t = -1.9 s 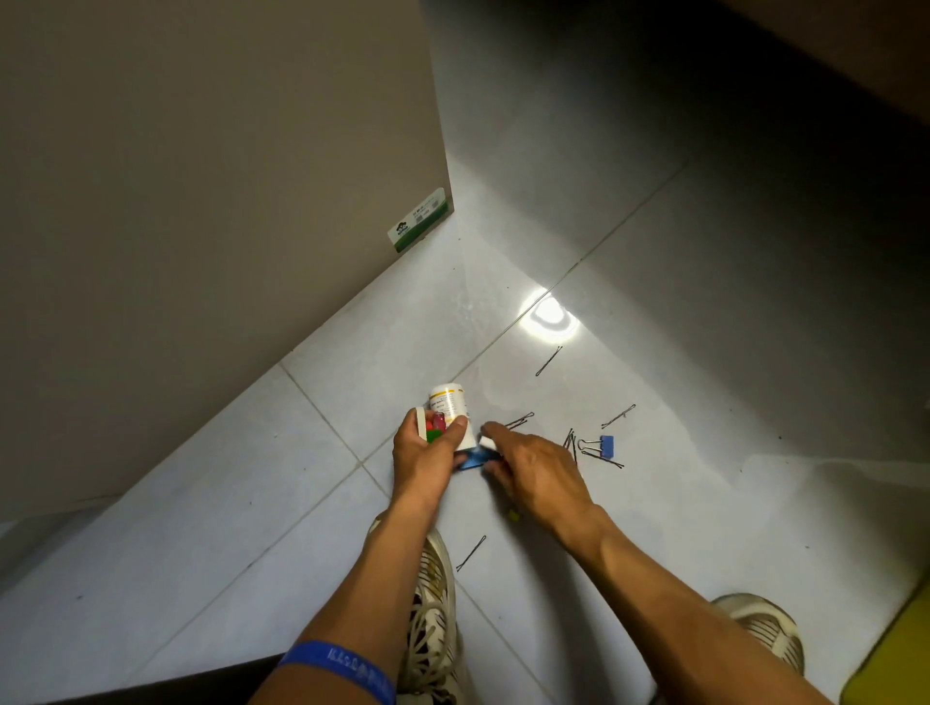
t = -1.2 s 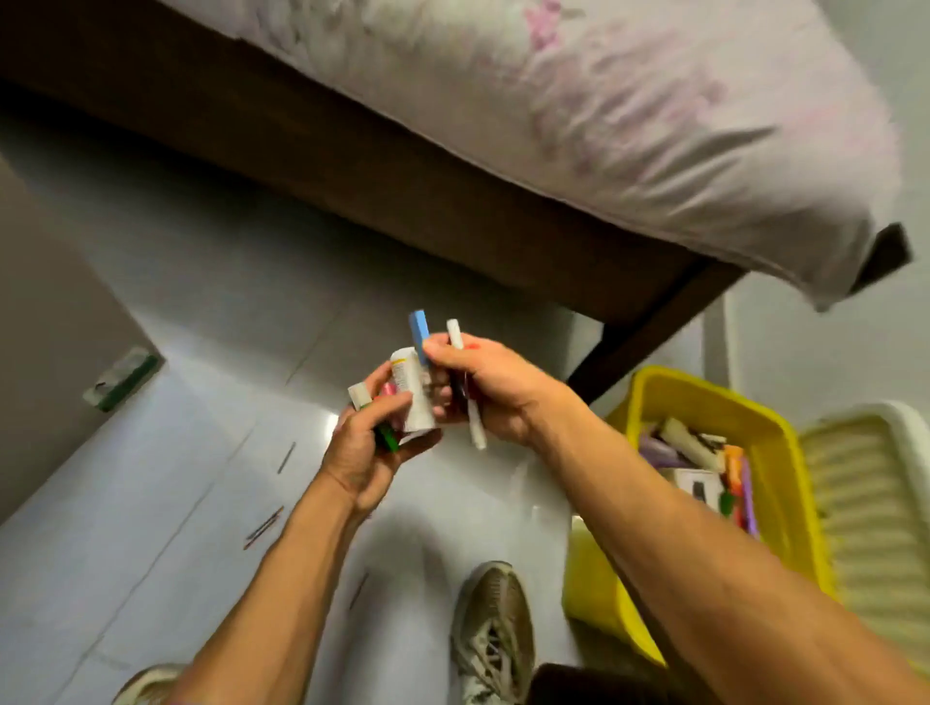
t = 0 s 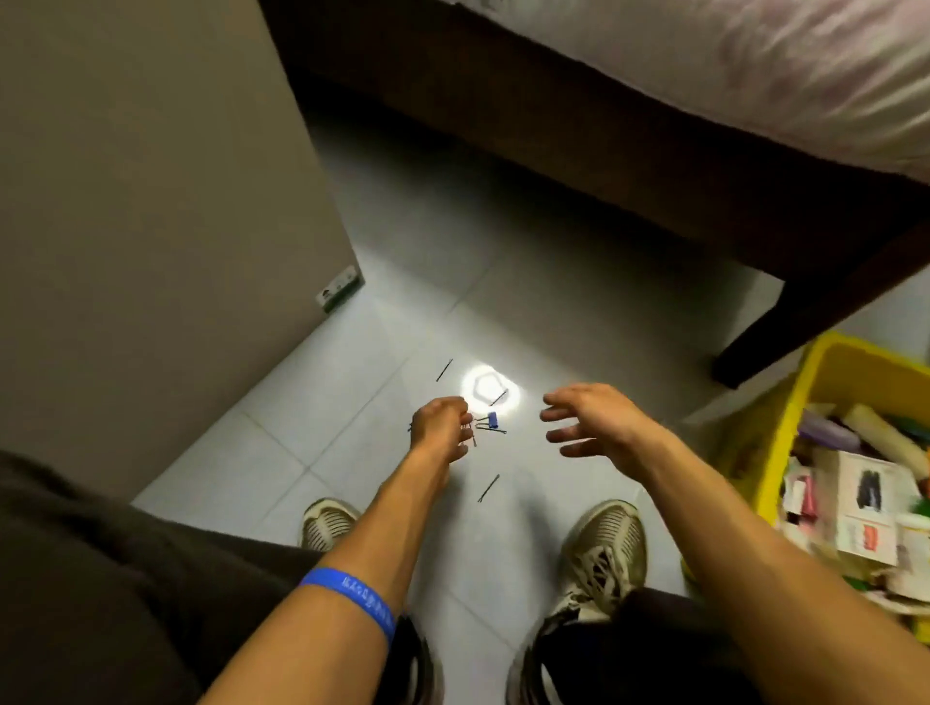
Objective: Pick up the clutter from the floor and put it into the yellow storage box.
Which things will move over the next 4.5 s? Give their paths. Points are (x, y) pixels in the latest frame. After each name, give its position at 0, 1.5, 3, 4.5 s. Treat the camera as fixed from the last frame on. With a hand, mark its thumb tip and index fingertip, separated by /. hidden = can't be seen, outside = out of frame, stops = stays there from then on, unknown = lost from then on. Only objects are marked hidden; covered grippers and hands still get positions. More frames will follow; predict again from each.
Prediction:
blue binder clip: (491, 420) (491, 420) (491, 420) (435, 455)
bunch of black hairpins: (474, 432) (474, 432) (426, 423) (435, 443)
left hand: (465, 411)/(473, 410) (428, 457)/(433, 453) (372, 416)/(390, 421) (418, 411)/(440, 417)
right hand: (549, 395)/(542, 403) (458, 448)/(456, 451) (438, 410)/(435, 412) (503, 422)/(501, 413)

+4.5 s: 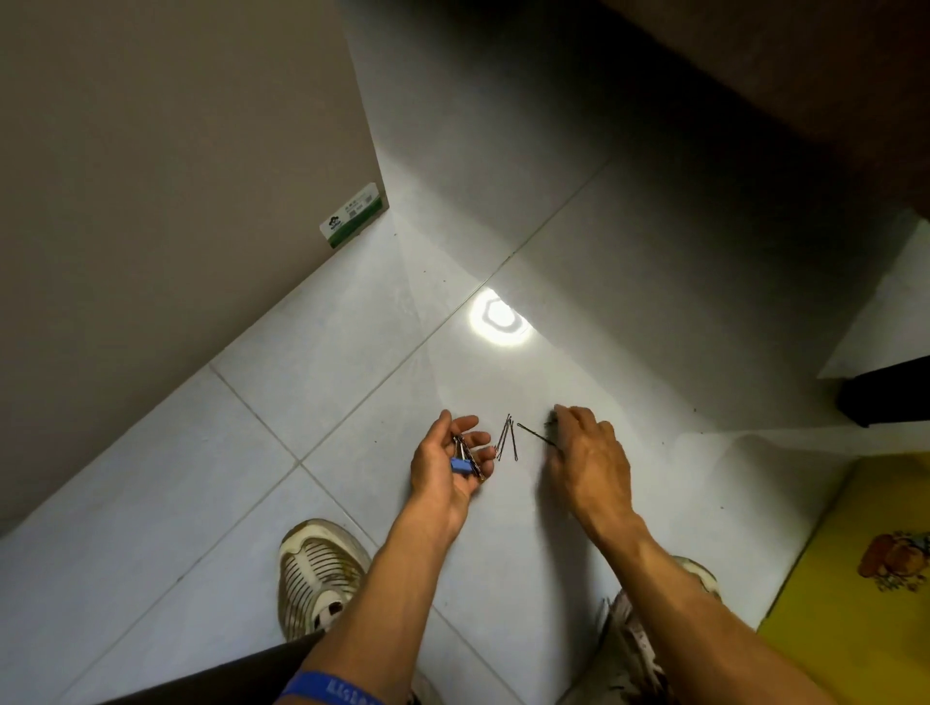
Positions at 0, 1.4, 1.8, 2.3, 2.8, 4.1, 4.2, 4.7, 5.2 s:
blue binder clip: (462, 465) (443, 482) (446, 480) (429, 477) (426, 474) (413, 485) (415, 485) (418, 492) (422, 497)
bunch of black hairpins: (464, 449) (440, 466) (444, 465) (431, 463) (426, 459) (415, 472) (417, 472) (420, 479) (423, 483)
left hand: (448, 415)/(476, 426) (436, 433)/(457, 442) (436, 428)/(462, 439) (434, 443)/(444, 439) (420, 430)/(438, 434) (409, 444)/(426, 449) (410, 446)/(428, 451) (414, 451)/(431, 457) (418, 456)/(434, 462)
right hand: (558, 440)/(555, 424) (523, 453)/(513, 444) (493, 455)/(502, 465) (502, 448)/(514, 460) (480, 437)/(484, 442) (484, 504)/(494, 490) (488, 508)/(496, 504) (472, 471)/(494, 456) (493, 450)/(495, 452)

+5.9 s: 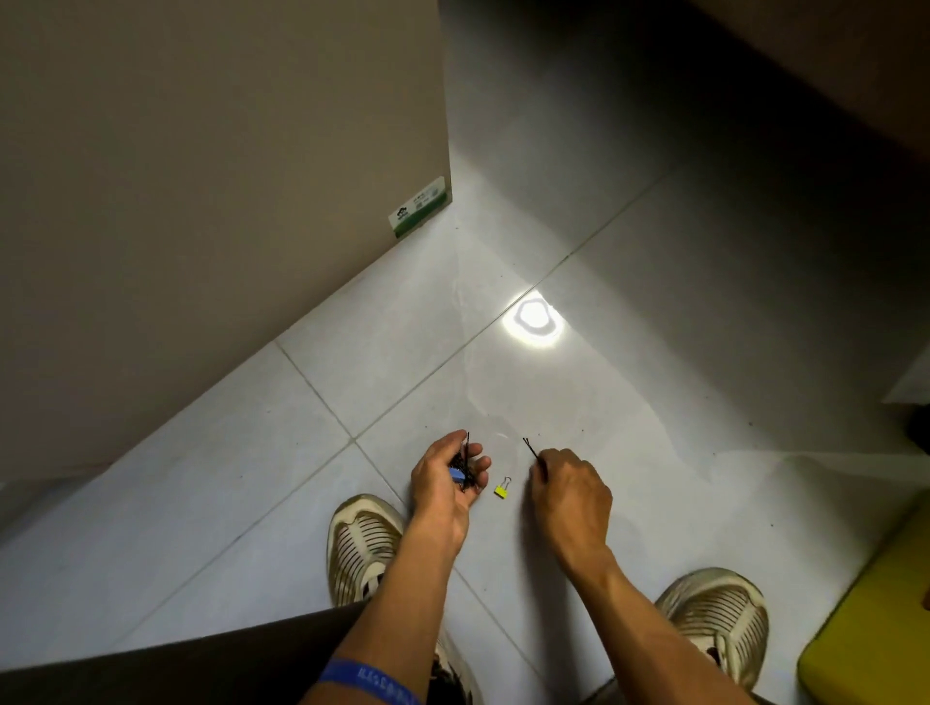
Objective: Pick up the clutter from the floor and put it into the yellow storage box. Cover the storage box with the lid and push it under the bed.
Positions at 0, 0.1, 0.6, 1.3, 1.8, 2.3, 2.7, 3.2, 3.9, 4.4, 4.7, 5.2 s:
blue binder clip: (456, 474) (461, 476) (457, 472) (461, 466) (487, 450) outside hidden hidden hidden hidden hidden hidden
bunch of black hairpins: (465, 461) (469, 466) (462, 457) (466, 452) (491, 436) outside outside outside hidden hidden hidden hidden
yellow binder clip: (501, 491) (501, 491) (499, 491) (533, 471) (536, 441) outside hidden hidden hidden hidden hidden hidden
yellow storage box: (876, 618) (876, 618) (876, 618) (876, 618) (876, 618) (876, 618) (876, 618) outside (896, 595) (664, 470) (727, 519) (727, 519)
white ribbed lid with yellow handle: hidden hidden hidden hidden hidden outside outside outside hidden outside (756, 413) (808, 415)
left hand: (465, 442)/(470, 440) (471, 450)/(473, 441) (448, 438)/(472, 437) (461, 430)/(480, 428) (484, 412)/(506, 410) outside outside outside outside (648, 450)/(658, 469) (649, 426)/(602, 354) (643, 347)/(607, 306)
right hand: (544, 463)/(543, 475) (540, 462)/(541, 469) (509, 479)/(504, 469) (525, 477)/(537, 472) (543, 434)/(542, 427) outside outside outside unknown

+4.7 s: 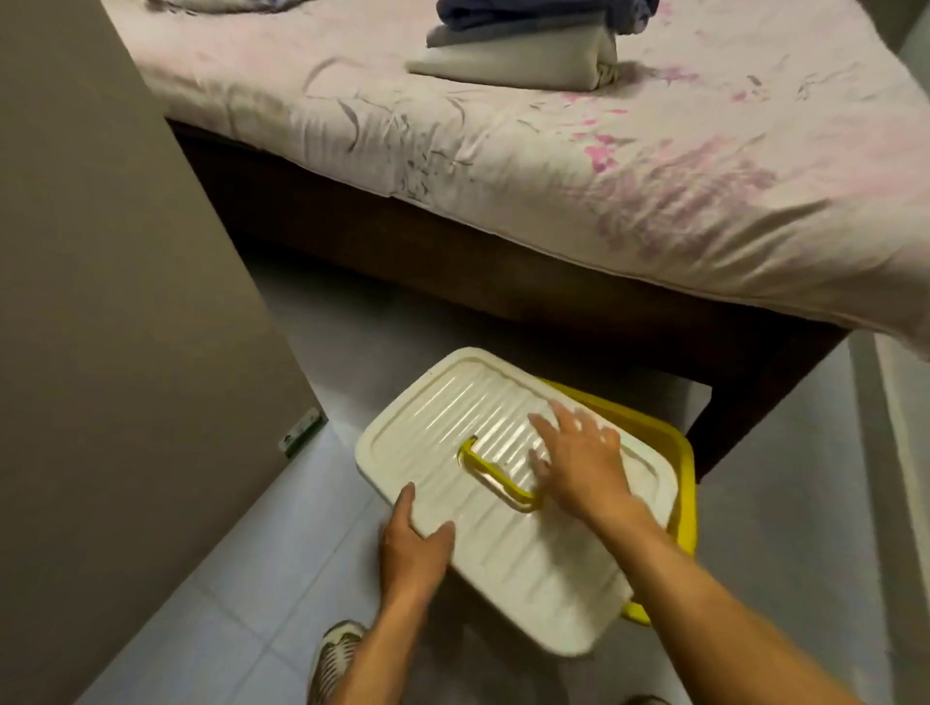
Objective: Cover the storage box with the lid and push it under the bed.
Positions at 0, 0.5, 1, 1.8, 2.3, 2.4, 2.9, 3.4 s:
yellow storage box: (581, 501) (581, 501) (581, 501) (556, 525) (541, 541) (542, 521) (569, 389) (569, 379)
white ribbed lid with yellow handle: (511, 487) (543, 478) (542, 478) (541, 476) (550, 455) (556, 440) (577, 360) (576, 356)
left hand: (445, 517)/(410, 483) (425, 469)/(404, 453) (418, 441)/(406, 421) (516, 509)/(511, 464) (455, 533)/(429, 477) (464, 517)/(435, 458) (508, 396)/(495, 347) (519, 413)/(524, 345)
right hand: (538, 454)/(537, 409) (535, 507)/(529, 463) (535, 512)/(540, 461) (677, 547)/(687, 546) (651, 570)/(655, 561) (656, 542)/(661, 536) (660, 403)/(666, 397) (575, 434)/(617, 383)

